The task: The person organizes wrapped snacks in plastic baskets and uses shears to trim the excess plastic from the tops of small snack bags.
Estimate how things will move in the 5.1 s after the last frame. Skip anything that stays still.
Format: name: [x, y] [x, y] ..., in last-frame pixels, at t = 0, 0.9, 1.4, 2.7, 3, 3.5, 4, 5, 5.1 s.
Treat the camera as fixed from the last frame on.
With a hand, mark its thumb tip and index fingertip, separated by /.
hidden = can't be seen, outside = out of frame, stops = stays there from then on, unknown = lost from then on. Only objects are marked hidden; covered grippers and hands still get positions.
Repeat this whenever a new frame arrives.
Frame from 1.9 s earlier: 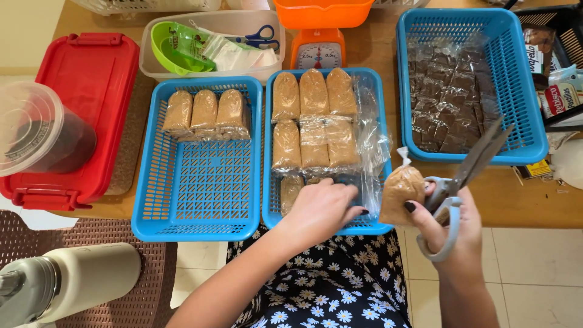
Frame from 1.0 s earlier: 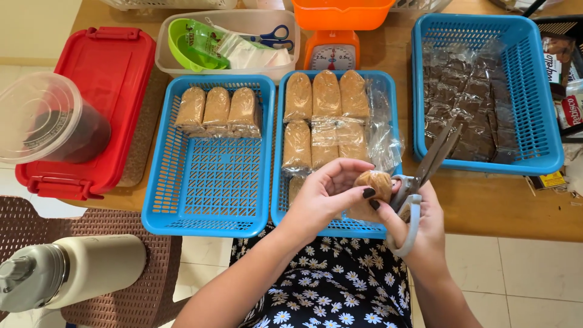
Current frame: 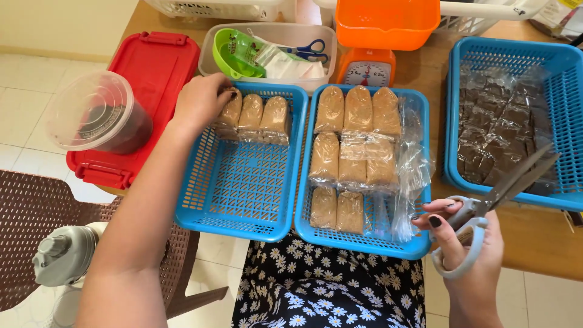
large grey-handled shears: [483, 206] [481, 205] [470, 211] [430, 201] [454, 203] [436, 203] [452, 207] [422, 214] [424, 214]
tan snack bag: [350, 211] [350, 211] [352, 221] [385, 210] [402, 203] [401, 208] [400, 210] [374, 214] [376, 215]
left hand: [231, 93]/[230, 89] [224, 113]/[227, 92] [344, 210]/[355, 212] [389, 178]/[400, 156] [364, 199]/[379, 176] [384, 201]/[390, 190] [377, 202]/[385, 175] [373, 192]/[387, 171] [372, 193]/[390, 180]
right hand: [436, 214]/[447, 208] [438, 215]/[450, 210] [431, 222]/[444, 211] [396, 222]/[404, 212] [417, 208]/[419, 206] [406, 216]/[415, 211] [414, 215]/[422, 211] [386, 236]/[394, 225] [390, 236]/[398, 226]

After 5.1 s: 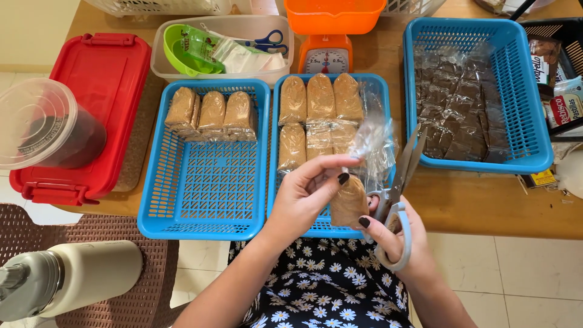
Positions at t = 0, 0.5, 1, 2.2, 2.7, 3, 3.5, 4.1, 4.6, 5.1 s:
large grey-handled shears: [394, 194] [418, 208] [413, 200] [426, 186] [462, 191] [453, 196] [427, 195] [416, 197] [446, 180] [462, 182]
tan snack bag: [349, 200] [335, 198] [348, 212] [348, 202] [404, 199] [395, 206] [375, 209] [364, 210] [261, 134] [212, 106]
left hand: [340, 179]/[356, 164] [338, 178]/[355, 147] [358, 196]/[376, 159] [352, 187]/[366, 155] [335, 186]/[334, 186] [342, 211]/[337, 198] [361, 204]/[370, 177] [353, 208]/[358, 194] [251, 123]/[248, 112] [207, 91]/[205, 85]
right hand: [365, 219]/[372, 209] [411, 241]/[411, 219] [424, 227]/[427, 220] [430, 227]/[411, 201] [420, 212]/[433, 196] [412, 216]/[425, 199] [391, 214]/[403, 201] [380, 216]/[392, 200] [401, 199]/[415, 188] [417, 195]/[430, 187]

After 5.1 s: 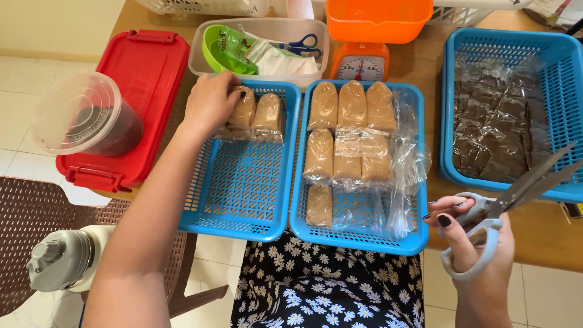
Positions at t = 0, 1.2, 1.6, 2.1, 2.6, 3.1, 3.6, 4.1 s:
large grey-handled shears: [496, 206] [492, 205] [488, 207] [466, 209] [453, 206] [417, 196] [442, 189] [442, 198]
tan snack bag: [319, 205] [319, 205] [319, 205] [318, 209] [336, 198] [365, 196] [390, 196] [388, 203]
left hand: [237, 91]/[236, 85] [234, 123]/[231, 98] [257, 126]/[254, 102] [322, 206]/[326, 207] [330, 190]/[323, 187] [368, 193]/[371, 184] [369, 144]/[370, 107] [379, 179]/[388, 152]
right hand: [445, 214]/[460, 207] [445, 213]/[458, 206] [445, 216]/[458, 213] [428, 220]/[442, 215] [416, 223]/[430, 213] [376, 204]/[403, 188] [393, 204]/[419, 190] [394, 211]/[419, 200]

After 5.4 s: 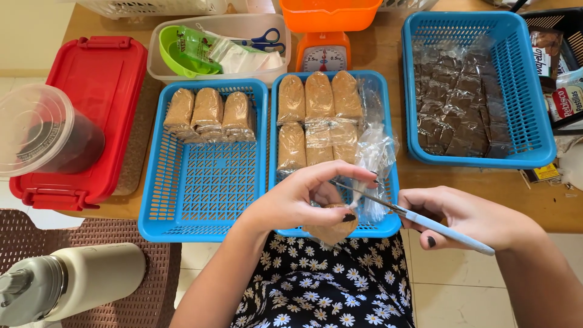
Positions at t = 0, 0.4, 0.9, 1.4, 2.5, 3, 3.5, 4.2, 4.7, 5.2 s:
large grey-handled shears: [404, 212] [400, 211] [398, 211] [407, 198] [426, 190] [407, 184] [396, 169] [446, 176] [459, 176] [453, 171]
tan snack bag: [332, 226] [331, 231] [328, 228] [333, 216] [375, 196] [360, 192] [333, 176] [236, 108] [242, 109] [234, 107]
left hand: [352, 215]/[373, 183] [353, 216]/[375, 186] [349, 214]/[371, 184] [347, 199]/[361, 163] [342, 186]/[347, 164] [351, 186]/[356, 166] [323, 171]/[326, 152] [234, 96]/[225, 90] [246, 120]/[244, 97] [305, 138]/[316, 124]
right hand: [409, 241]/[416, 232] [407, 242]/[411, 230] [407, 236]/[413, 232] [406, 241]/[389, 210] [387, 205]/[403, 195] [372, 202]/[385, 185] [358, 187]/[373, 177] [403, 190]/[413, 183] [417, 186]/[428, 180] [416, 181]/[426, 175]

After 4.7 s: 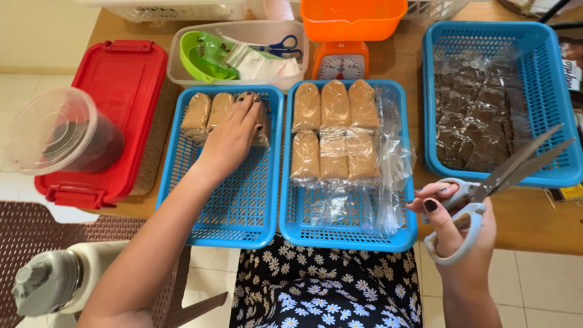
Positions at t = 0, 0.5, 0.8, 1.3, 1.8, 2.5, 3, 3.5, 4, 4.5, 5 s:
large grey-handled shears: [478, 193] [471, 188] [457, 192] [459, 197] [470, 202] [452, 198] [457, 195] [466, 199] [449, 197] [428, 177] [366, 142]
clear plastic trimmings: [393, 164] [393, 164] [393, 164] [393, 164] [396, 184] [383, 201] [386, 211] [388, 220] [373, 213] [372, 214] [355, 230]
left hand: [259, 126]/[258, 102] [318, 147]/[330, 134] [350, 148]/[354, 141] [363, 214]/[359, 193] [399, 165]/[401, 125] [352, 214]/[340, 214] [381, 184]/[381, 181] [388, 207]/[389, 209] [345, 218]/[346, 217] [356, 245]/[339, 228] [366, 265]/[343, 231]
right hand: [433, 201]/[444, 196] [432, 195]/[442, 190] [424, 198]/[436, 196] [423, 201]/[437, 198] [432, 206]/[446, 204] [416, 202]/[430, 198] [420, 199]/[434, 196] [429, 201]/[443, 200] [414, 203]/[429, 198] [399, 191]/[419, 185] [371, 166]/[385, 157]

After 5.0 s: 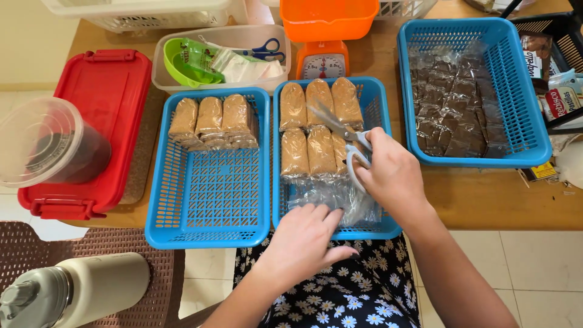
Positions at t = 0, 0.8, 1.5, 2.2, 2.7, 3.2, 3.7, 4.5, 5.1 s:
large grey-handled shears: [350, 135] [410, 129] [399, 164] [388, 185] [393, 184] [388, 183] [388, 183] [392, 208] [387, 209]
tan snack bag: [341, 152] [350, 148] [352, 178] [348, 198] [347, 201] [338, 209] [326, 210] [313, 223] [316, 225]
left hand: [358, 252]/[334, 222] [339, 166]/[338, 154] [339, 185]/[342, 166] [350, 197]/[350, 186] [341, 185]/[339, 151] [341, 184]/[351, 168] [331, 182]/[338, 162] [334, 205]/[345, 175] [339, 209]/[349, 179]
right hand: [356, 158]/[368, 148] [367, 145]/[390, 133] [361, 186]/[380, 171] [359, 203]/[377, 188] [360, 202]/[375, 190] [350, 205]/[368, 194] [355, 207]/[366, 191] [439, 236]/[410, 228] [400, 226]/[403, 233]

